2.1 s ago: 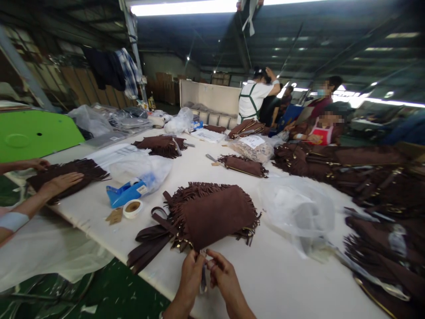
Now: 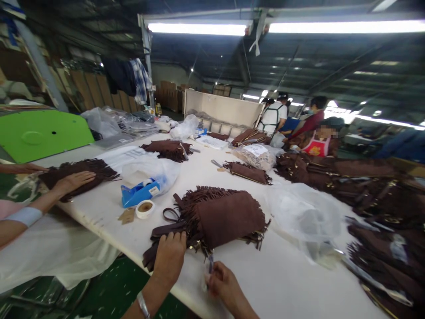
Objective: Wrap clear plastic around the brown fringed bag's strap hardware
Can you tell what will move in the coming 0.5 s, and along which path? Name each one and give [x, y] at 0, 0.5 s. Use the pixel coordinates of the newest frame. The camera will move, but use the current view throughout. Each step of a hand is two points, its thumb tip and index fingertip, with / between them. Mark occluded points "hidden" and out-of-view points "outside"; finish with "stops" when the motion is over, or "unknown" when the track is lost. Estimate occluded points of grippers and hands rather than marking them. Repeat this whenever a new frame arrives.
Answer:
left hand: [179, 241]/[184, 233] [179, 262]/[180, 256]
right hand: [206, 274]/[209, 272] [224, 279]/[224, 272]

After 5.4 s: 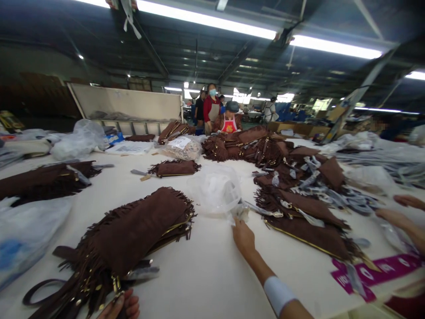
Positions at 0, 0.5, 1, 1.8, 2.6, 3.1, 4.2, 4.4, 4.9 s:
long clear plastic sleeve: hidden [224, 227] [229, 229] [225, 235] [207, 240] [197, 281] outside outside outside
right hand: [235, 225]/[233, 221] [232, 235]/[232, 238] [236, 228]/[234, 236] [236, 229]/[234, 229] [231, 232]/[230, 224] [201, 279]/[207, 286] outside outside [172, 309]/outside

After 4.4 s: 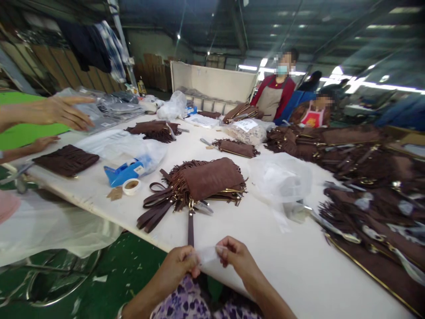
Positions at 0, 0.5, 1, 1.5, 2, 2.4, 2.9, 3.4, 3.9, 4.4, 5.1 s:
long clear plastic sleeve: [207, 256] [215, 247] [191, 259] [181, 265] [174, 270] [160, 279] [165, 270] [169, 264] [170, 265] [171, 266] [170, 270]
left hand: [202, 256]/[198, 267] [205, 245]/[203, 262] [168, 274]/[171, 283] [155, 280]/[151, 297] [177, 270]/[178, 273] [168, 266]/[169, 278] [168, 267]/[165, 275] [170, 263]/[167, 274] [172, 264]/[171, 276] [171, 266]/[167, 276] [175, 258]/[179, 266]
right hand: [216, 248]/[219, 253] [229, 236]/[233, 247] [216, 243]/[216, 243] [207, 245]/[211, 252] [183, 256]/[187, 264] [187, 241]/[192, 238] [177, 235]/[183, 235] [176, 233]/[184, 235] [177, 236]/[184, 236] stops

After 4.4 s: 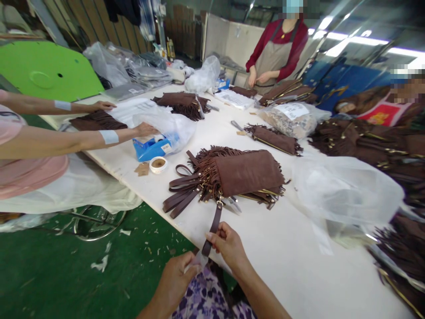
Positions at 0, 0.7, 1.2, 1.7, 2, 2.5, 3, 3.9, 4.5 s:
brown fringed bag: [248, 173] [247, 173] [247, 173] [245, 178] [245, 182] stops
long clear plastic sleeve: [198, 264] [198, 271] [202, 260] [201, 257] [212, 251] [214, 245] [219, 240] [224, 239] [218, 240]
left hand: [198, 264]/[193, 273] [205, 261]/[205, 266] [208, 248]/[209, 254] [209, 240]/[210, 250] [225, 224]/[227, 228] [228, 221]/[227, 230] [228, 213]/[226, 213] [224, 221]/[222, 223] [224, 222]/[223, 224]
right hand: [207, 234]/[215, 238] [206, 236]/[214, 239] [206, 237]/[209, 241] [217, 208]/[214, 213] [221, 215]/[216, 222] [228, 214]/[223, 221] [231, 225]/[229, 224] [231, 217]/[228, 221] [231, 220]/[228, 225]

